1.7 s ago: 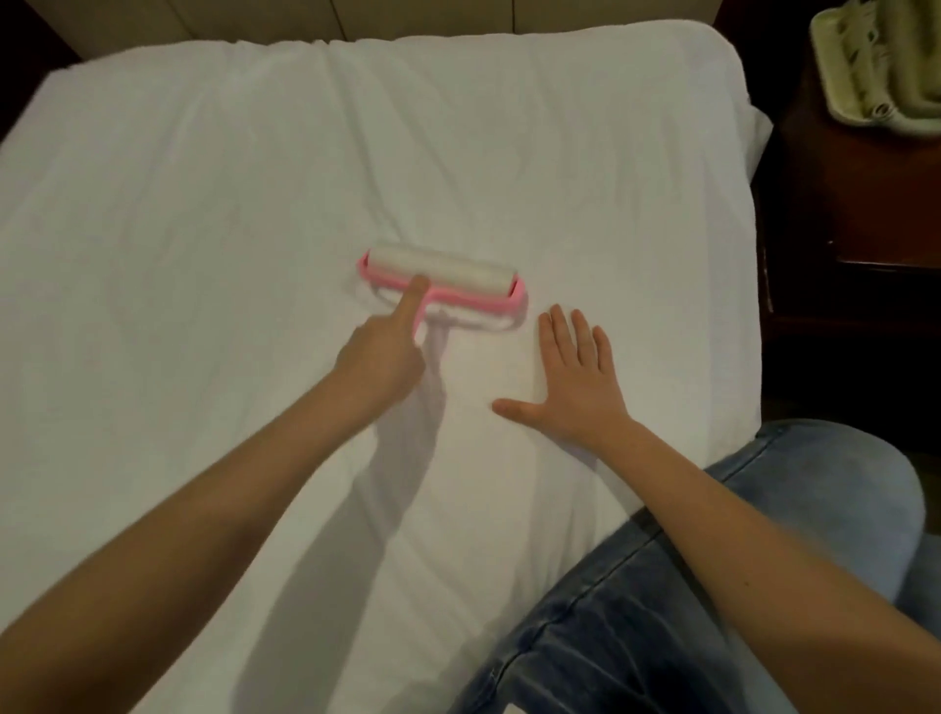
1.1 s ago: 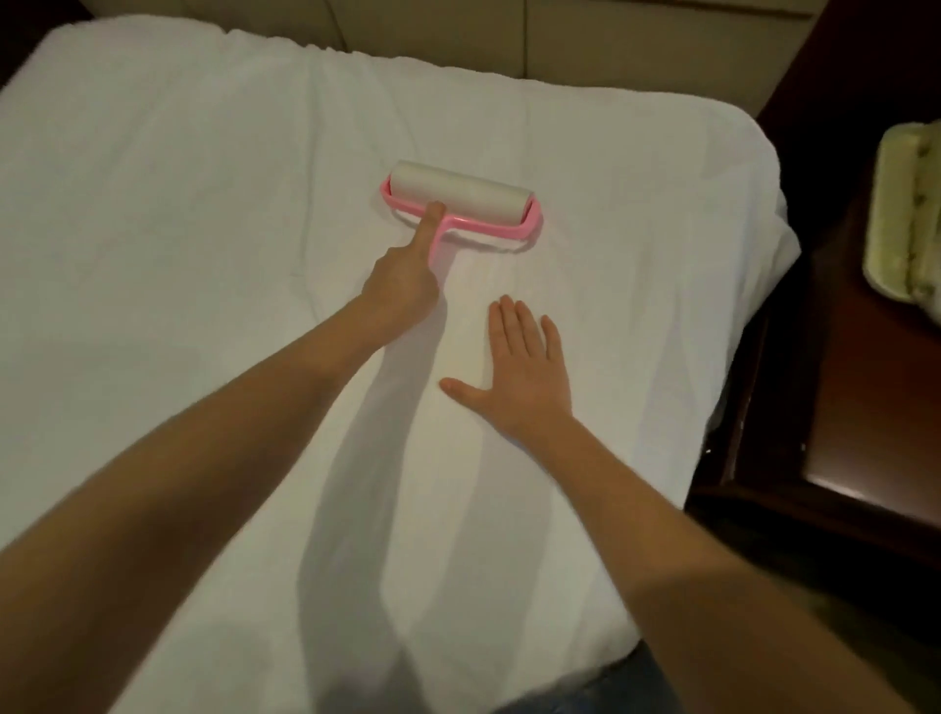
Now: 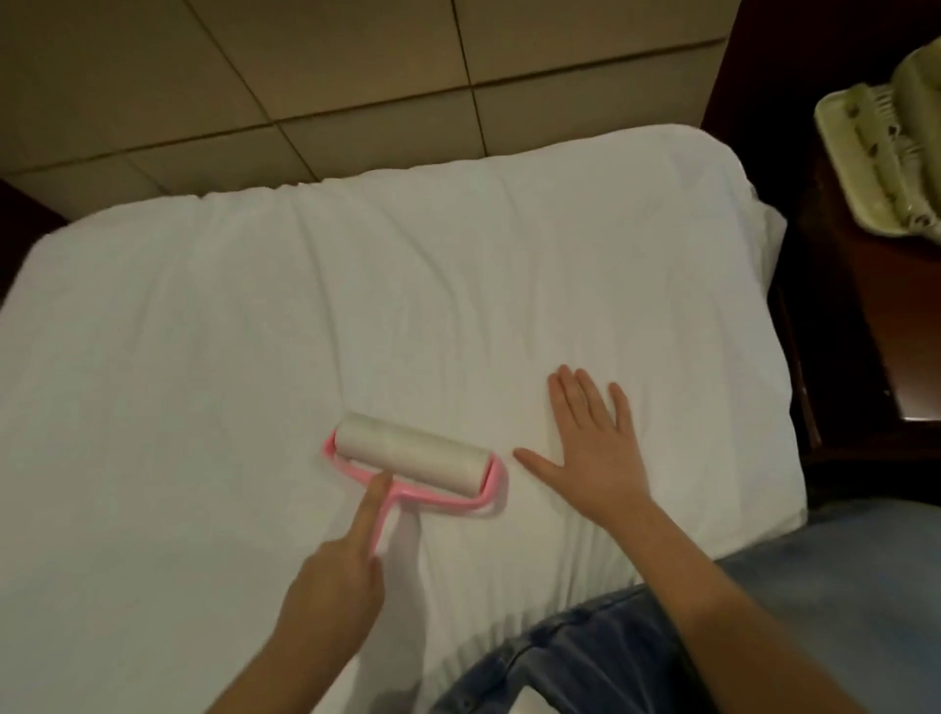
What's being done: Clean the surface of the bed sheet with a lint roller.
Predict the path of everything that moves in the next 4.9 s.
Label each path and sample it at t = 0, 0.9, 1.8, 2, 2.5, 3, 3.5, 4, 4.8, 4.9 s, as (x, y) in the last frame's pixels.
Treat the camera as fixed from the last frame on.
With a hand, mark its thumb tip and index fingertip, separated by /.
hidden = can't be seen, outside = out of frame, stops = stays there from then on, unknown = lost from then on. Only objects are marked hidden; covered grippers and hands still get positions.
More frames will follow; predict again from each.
pink lint roller: (412, 465) (474, 250) (473, 285) (440, 372) (370, 280) (383, 310) (408, 225) (429, 150) (431, 215) (440, 193)
left hand: (375, 553)/(360, 465) (466, 307)/(459, 243) (469, 346)/(461, 283) (428, 421)/(427, 359) (360, 319)/(355, 270) (378, 382)/(370, 308) (404, 264)/(402, 214) (411, 181)/(421, 146) (408, 268)/(421, 212) (426, 235)/(439, 193)
right hand: (512, 441)/(555, 377) (513, 501)/(546, 398) (523, 467)/(554, 390) (515, 441)/(557, 396) (439, 374)/(487, 286) (439, 367)/(488, 285) (439, 370)/(490, 286) (441, 374)/(493, 289) (473, 379)/(541, 324) (480, 383)/(542, 320)

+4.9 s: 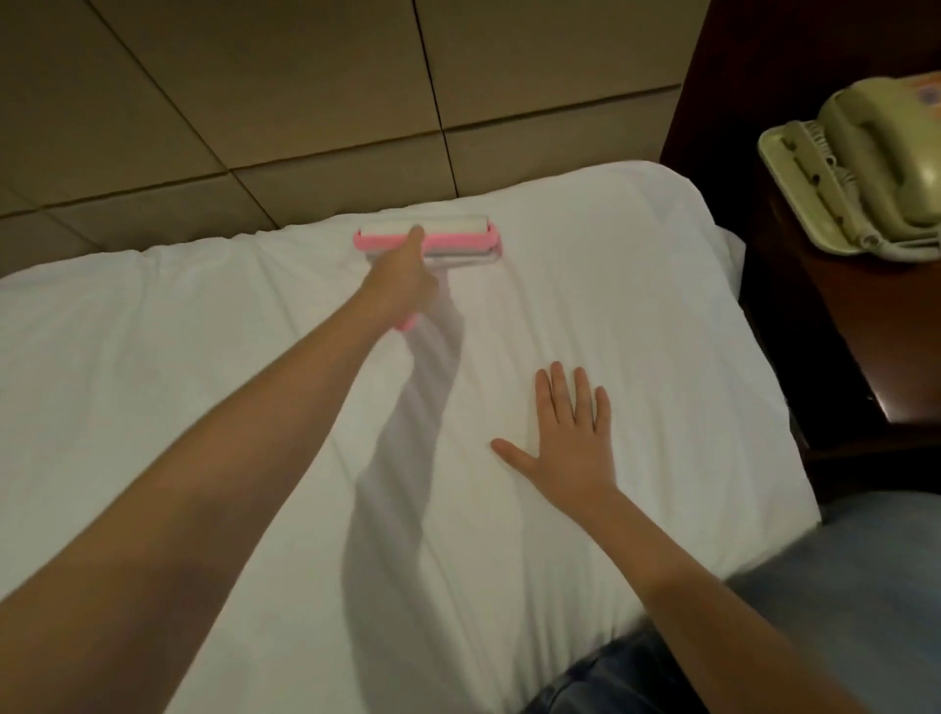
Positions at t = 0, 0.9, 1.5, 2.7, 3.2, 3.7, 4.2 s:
pink lint roller: (426, 237) (462, 338) (517, 301) (389, 492) (495, 440) (580, 408) (352, 479)
left hand: (417, 281)/(423, 237) (437, 404)/(447, 331) (478, 359)/(505, 289) (283, 483)/(367, 454) (400, 420)/(484, 415) (484, 396)/(550, 348) (248, 474)/(328, 452)
right hand: (496, 434)/(546, 359) (542, 512)/(581, 417) (543, 547)/(619, 437) (563, 563)/(629, 444) (583, 554)/(664, 444) (587, 552)/(676, 440) (589, 551)/(680, 443)

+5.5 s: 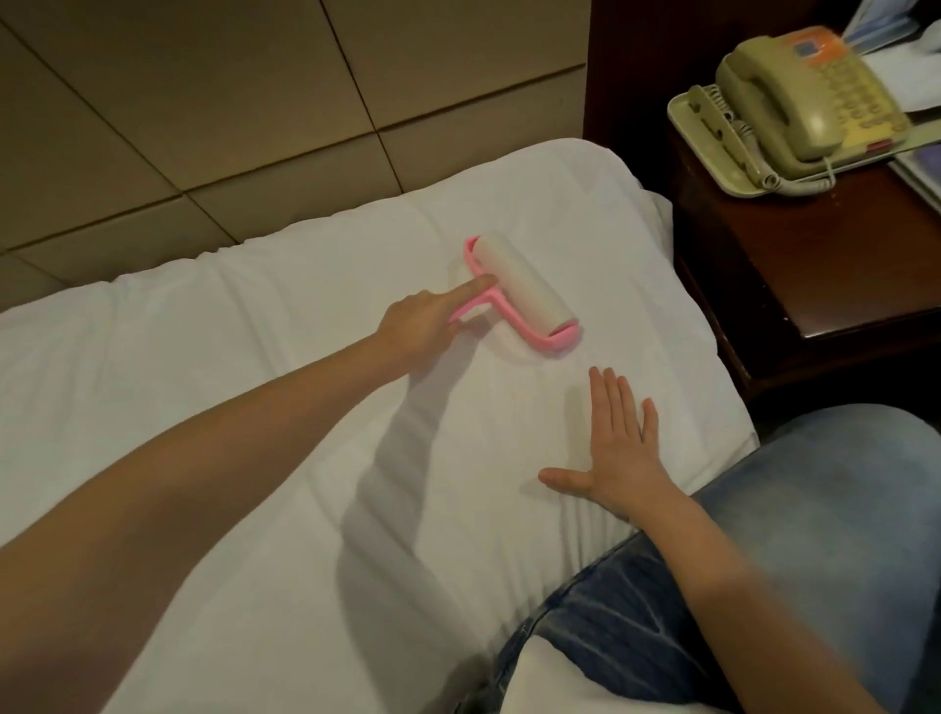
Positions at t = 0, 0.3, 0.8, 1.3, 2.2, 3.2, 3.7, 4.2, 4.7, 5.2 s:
pink lint roller: (519, 291) (349, 397) (419, 306) (263, 509) (309, 360) (301, 411) (186, 449) (230, 295) (242, 253) (248, 261)
left hand: (461, 312)/(492, 273) (268, 416)/(316, 365) (362, 350)/(391, 294) (199, 597)/(205, 503) (296, 411)/(278, 357) (290, 450)/(281, 411) (160, 486)/(163, 448) (232, 324)/(221, 298) (247, 273)/(237, 250) (242, 274)/(237, 256)
right hand: (523, 471)/(604, 367) (508, 461)/(581, 365) (533, 472)/(567, 378) (413, 511)/(437, 443) (424, 497)/(442, 435) (434, 490)/(448, 444) (375, 433)/(386, 363) (316, 387)/(346, 307) (312, 373)/(344, 292) (311, 369)/(346, 290)

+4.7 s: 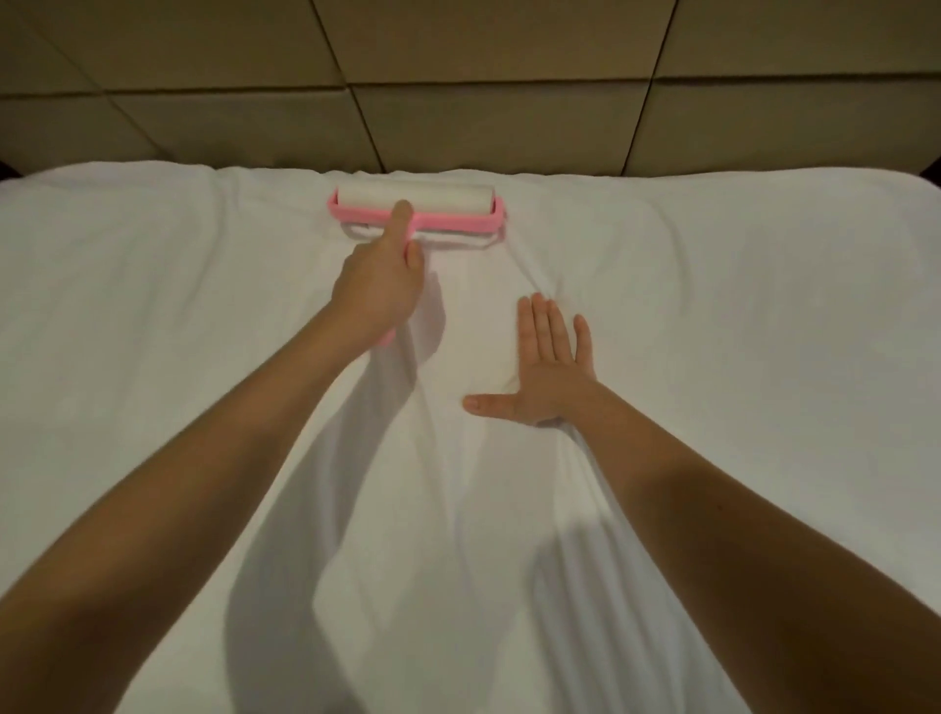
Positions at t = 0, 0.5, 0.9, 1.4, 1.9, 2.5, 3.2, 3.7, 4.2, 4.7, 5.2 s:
pink lint roller: (416, 209) (424, 225) (442, 171) (449, 175) (414, 422) (432, 402) (438, 402) (442, 562) (480, 445) (536, 289) (536, 439)
left hand: (417, 242)/(408, 201) (414, 244)/(408, 211) (438, 201)/(432, 171) (451, 205)/(437, 167) (403, 487)/(387, 417) (430, 456)/(411, 393) (441, 459)/(419, 398) (424, 647)/(413, 575) (465, 508)/(455, 436) (530, 339)/(513, 285) (518, 501)/(506, 423)
right hand: (460, 404)/(524, 299) (461, 398)/(527, 298) (462, 397)/(528, 298) (462, 397)/(526, 298) (505, 481)/(557, 411) (599, 468)/(624, 454) (642, 459)/(635, 447) (634, 481)/(633, 466) (659, 480)/(653, 489) (731, 430)/(761, 402) (750, 432)/(770, 416)

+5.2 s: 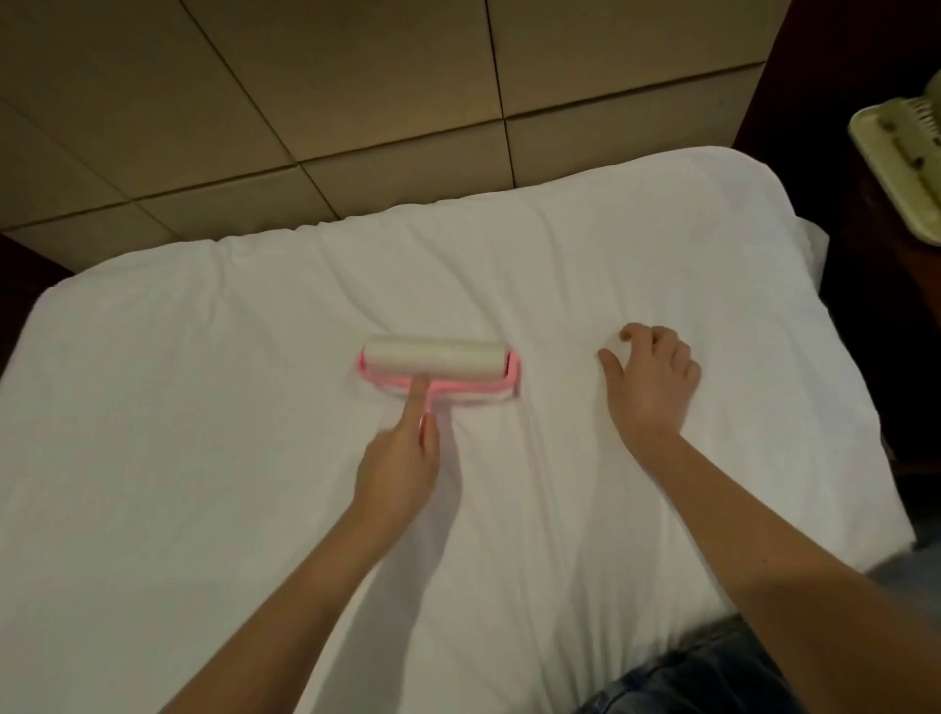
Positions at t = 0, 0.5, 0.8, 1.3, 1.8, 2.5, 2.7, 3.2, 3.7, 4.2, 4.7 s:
pink lint roller: (437, 368) (449, 444) (495, 286) (483, 448) (538, 325) (543, 364) (447, 538) (434, 393) (316, 513) (337, 505) (369, 317)
left hand: (429, 413)/(415, 361) (436, 496)/(433, 435) (486, 321)/(476, 281) (463, 512)/(451, 451) (534, 373)/(527, 325) (526, 403)/(524, 352) (408, 618)/(415, 537) (410, 436)/(402, 387) (287, 573)/(273, 514) (318, 542)/(313, 489) (352, 357)/(353, 302)
right hand: (610, 349)/(628, 336) (631, 350)/(659, 310) (614, 395)/(655, 341) (642, 391)/(702, 349) (678, 389)/(682, 355) (665, 429)/(681, 372) (661, 428)/(679, 374) (545, 471)/(544, 403) (451, 503)/(447, 442) (467, 495)/(477, 459) (464, 521)/(469, 445)

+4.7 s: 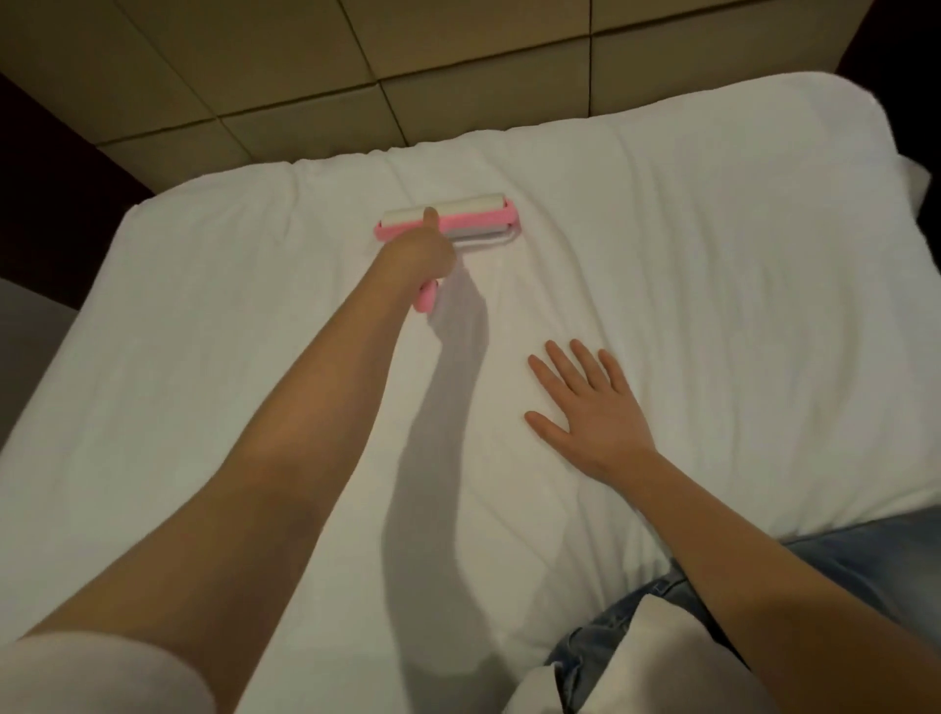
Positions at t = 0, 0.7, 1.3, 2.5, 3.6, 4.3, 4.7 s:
pink lint roller: (447, 221) (463, 229) (467, 290) (406, 162) (426, 125) (428, 156) (392, 372)
left hand: (429, 257)/(431, 207) (456, 277)/(439, 224) (461, 331)/(441, 288) (407, 219)/(388, 169) (413, 168)/(408, 126) (407, 194)/(413, 159) (347, 452)/(359, 367)
right hand: (531, 410)/(537, 346) (553, 409)/(567, 337) (558, 411)/(578, 341) (495, 261)/(505, 233) (496, 235)/(503, 203) (516, 329)/(538, 277) (545, 365)/(559, 304)

